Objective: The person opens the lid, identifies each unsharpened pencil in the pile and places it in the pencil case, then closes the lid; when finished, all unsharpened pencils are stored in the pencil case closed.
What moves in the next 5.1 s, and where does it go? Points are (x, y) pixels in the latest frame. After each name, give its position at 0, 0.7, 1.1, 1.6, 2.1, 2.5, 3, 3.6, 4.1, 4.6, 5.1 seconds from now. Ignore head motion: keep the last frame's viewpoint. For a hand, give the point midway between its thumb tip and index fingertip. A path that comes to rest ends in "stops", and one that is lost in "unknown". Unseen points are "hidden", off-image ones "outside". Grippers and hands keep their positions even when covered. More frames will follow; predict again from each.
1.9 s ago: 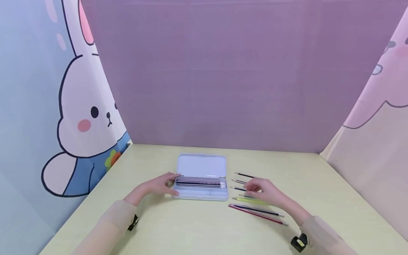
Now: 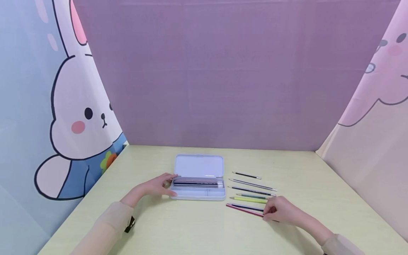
red pencil: (254, 214) (253, 207) (252, 196) (245, 188) (236, 182) (227, 179) (215, 177) (205, 180) (198, 184) stops
right hand: (262, 218) (262, 211) (260, 199) (253, 191) (245, 186) (235, 182) (223, 180) (214, 181) (208, 183) (208, 183) (209, 177)

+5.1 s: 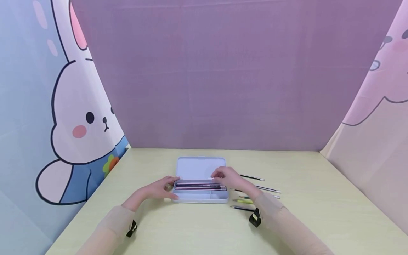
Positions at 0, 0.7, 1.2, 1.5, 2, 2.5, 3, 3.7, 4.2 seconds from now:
pale blue hinged pencil case: (201, 181) (201, 181) (200, 181) (201, 181) (200, 188) stops
right hand: (211, 179) (215, 162) (220, 160) (221, 162) (220, 172) (218, 188) stops

